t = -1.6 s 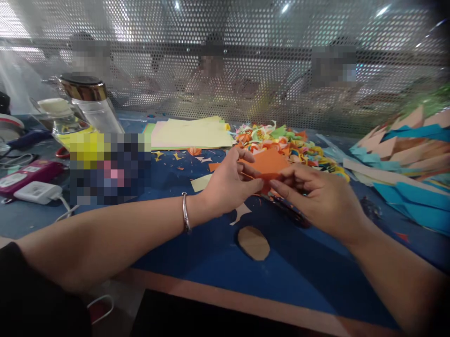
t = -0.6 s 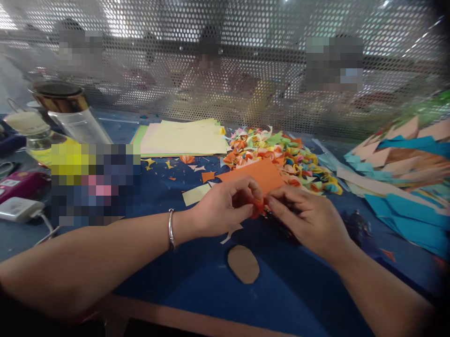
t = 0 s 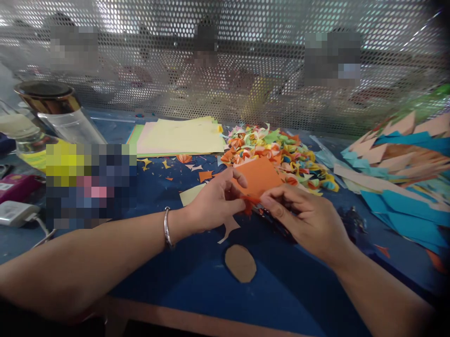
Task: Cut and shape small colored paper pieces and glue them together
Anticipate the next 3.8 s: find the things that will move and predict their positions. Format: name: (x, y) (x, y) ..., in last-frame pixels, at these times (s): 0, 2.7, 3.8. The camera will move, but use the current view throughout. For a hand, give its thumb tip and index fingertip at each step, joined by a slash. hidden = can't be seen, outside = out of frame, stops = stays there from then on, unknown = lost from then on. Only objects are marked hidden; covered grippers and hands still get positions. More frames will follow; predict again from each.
blue hot glue gun: (373, 249) (332, 264) (323, 266)
left hand: (251, 208)/(243, 188) (251, 211)/(253, 206) (249, 213)/(253, 208)
right hand: (260, 197)/(262, 209) (322, 268)/(300, 265) (303, 266)/(301, 264)

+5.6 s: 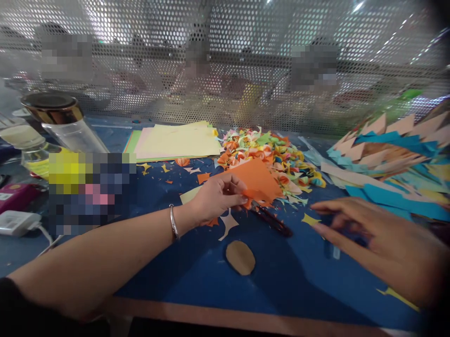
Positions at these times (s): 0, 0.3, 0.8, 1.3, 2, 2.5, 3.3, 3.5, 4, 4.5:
left hand: (255, 204)/(241, 192) (254, 208)/(242, 196) (247, 205)/(249, 192) (248, 203)/(246, 198) (243, 204)/(246, 200) (249, 201)/(242, 193) (252, 199)/(242, 191) (254, 202)/(243, 191) (251, 206)/(245, 194) (247, 208)/(250, 203)
right hand: (304, 222)/(302, 209) (259, 203)/(259, 204) (263, 203)/(259, 205) (262, 205)/(257, 207) (258, 207)/(256, 206) (259, 203)/(257, 206) (255, 204)/(252, 206) (254, 204)/(254, 208) (255, 204)/(254, 208) (255, 203)/(253, 205)

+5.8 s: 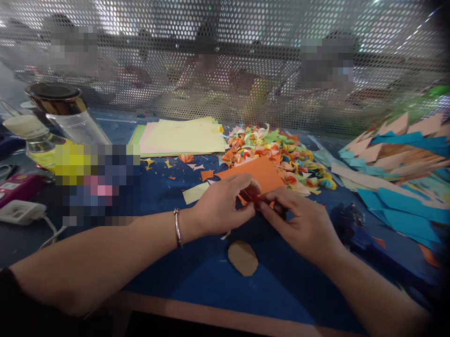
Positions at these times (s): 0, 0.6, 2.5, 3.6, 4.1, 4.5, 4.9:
small orange paper piece: (256, 199) (253, 199) (254, 202) (253, 202) (259, 207) stops
blue hot glue gun: (368, 244) (368, 244) hidden hidden (370, 245) (319, 253) (313, 256)
left hand: (252, 206)/(256, 200) (244, 200)/(249, 193) (247, 205)/(250, 194) (252, 203)/(243, 186) (255, 210)/(248, 191) (249, 211)/(248, 194) (249, 211)/(248, 200)
right hand: (261, 202)/(258, 207) (261, 202)/(259, 205) (296, 215)/(295, 215) unknown

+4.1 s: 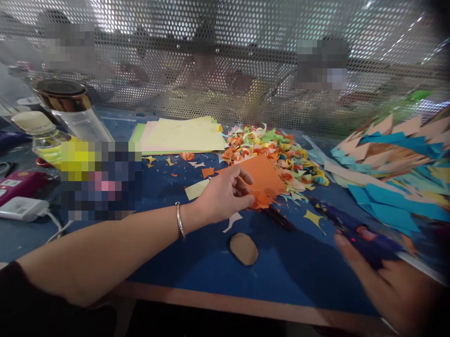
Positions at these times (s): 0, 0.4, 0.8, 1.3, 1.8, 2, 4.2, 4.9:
blue hot glue gun: (360, 235) (315, 241) (309, 244) (307, 242) (307, 242) (307, 242) (365, 241) (365, 241)
left hand: (255, 204)/(248, 186) (250, 205)/(248, 189) (249, 205)/(248, 195) (251, 207)/(251, 201) (251, 207)/(250, 203) (250, 207)/(251, 203) (252, 195)/(252, 196) (271, 204)/(261, 199)
right hand: (335, 246)/(338, 248) (305, 246)/(305, 241) (299, 248)/(296, 243) (299, 247)/(296, 244) (299, 248)/(297, 247) (299, 247)/(297, 246) (324, 229)/(324, 219) (274, 204)/(273, 210)

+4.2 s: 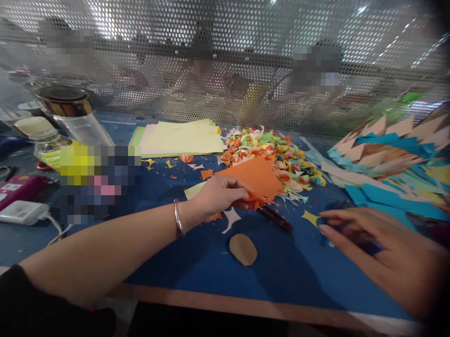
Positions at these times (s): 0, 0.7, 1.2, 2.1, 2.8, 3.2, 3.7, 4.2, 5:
small orange paper piece: (253, 200) (265, 202) (265, 205) (239, 178) hidden hidden hidden hidden hidden
dark red-handled scissors: (275, 217) hidden hidden (266, 207) (264, 207) (264, 204) (269, 201) (273, 175) (270, 177)
pale pink paper scrap: hidden hidden hidden hidden (226, 188) (226, 188) (224, 186) (219, 179) (219, 193)
left hand: (250, 196)/(250, 197) (269, 205)/(259, 200) (278, 215)/(255, 204) (245, 184)/(239, 178) (222, 168)/(223, 169) (216, 176)/(223, 172) (222, 171)/(227, 162) (213, 159)/(215, 152) (203, 194)/(197, 188)
right hand: (321, 228)/(322, 219) (272, 204)/(272, 211) (266, 205)/(269, 213) (257, 210)/(263, 217) (256, 213)/(262, 221) (262, 208)/(270, 212) (266, 206)/(276, 210) (269, 174)/(274, 178) (264, 176)/(271, 179)

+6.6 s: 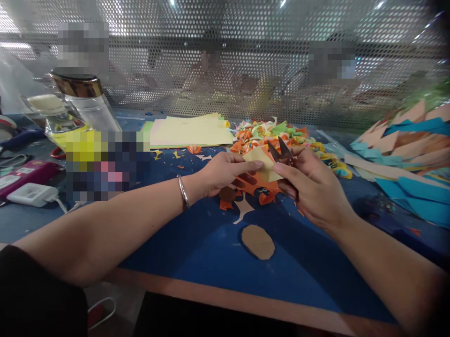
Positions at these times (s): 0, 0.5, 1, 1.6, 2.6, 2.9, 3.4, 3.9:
dark red-handled scissors: (285, 160) (277, 160) (272, 162) stops
small pale yellow paper piece: (263, 166) (250, 155) (249, 152) (249, 153) (250, 154) (251, 154) (251, 157) (251, 160)
left hand: (270, 164)/(253, 175) (252, 155)/(256, 158) (250, 149)/(254, 148) (251, 151)/(258, 149) (253, 152)/(261, 149) (258, 153)/(257, 155) (263, 158)/(260, 158) (265, 161)/(258, 163)
right hand: (269, 163)/(283, 163) (277, 157)/(277, 170) (268, 166)/(268, 171) (269, 166)/(272, 173) (268, 167)/(274, 178) (269, 166)/(272, 177) (268, 167)/(275, 178) (267, 167)/(276, 179)

